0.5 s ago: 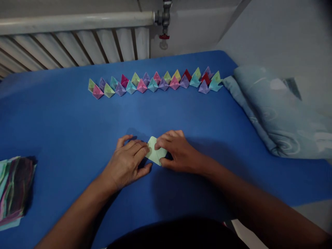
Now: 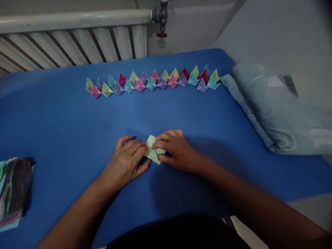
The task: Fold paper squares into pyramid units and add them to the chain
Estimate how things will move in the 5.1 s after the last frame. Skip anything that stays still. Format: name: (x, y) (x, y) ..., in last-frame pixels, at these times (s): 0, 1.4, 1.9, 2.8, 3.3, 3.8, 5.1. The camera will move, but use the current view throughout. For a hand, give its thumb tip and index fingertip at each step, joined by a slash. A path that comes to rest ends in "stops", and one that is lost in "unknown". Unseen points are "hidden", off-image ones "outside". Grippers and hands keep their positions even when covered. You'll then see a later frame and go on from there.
light green folded paper: (154, 150) (153, 150) (154, 150) (153, 151) (157, 150) (152, 148) (155, 138)
left hand: (149, 158)/(150, 150) (146, 147)/(143, 149) (146, 147)/(142, 149) (136, 165)/(145, 151) (148, 144)/(151, 144) (148, 151)/(148, 145) (155, 137)/(151, 138)
right hand: (158, 154)/(152, 150) (153, 146)/(155, 148) (154, 146)/(150, 145) (152, 138)/(149, 140) (160, 128)/(155, 126) (164, 127)/(159, 123) (157, 137)/(154, 137)

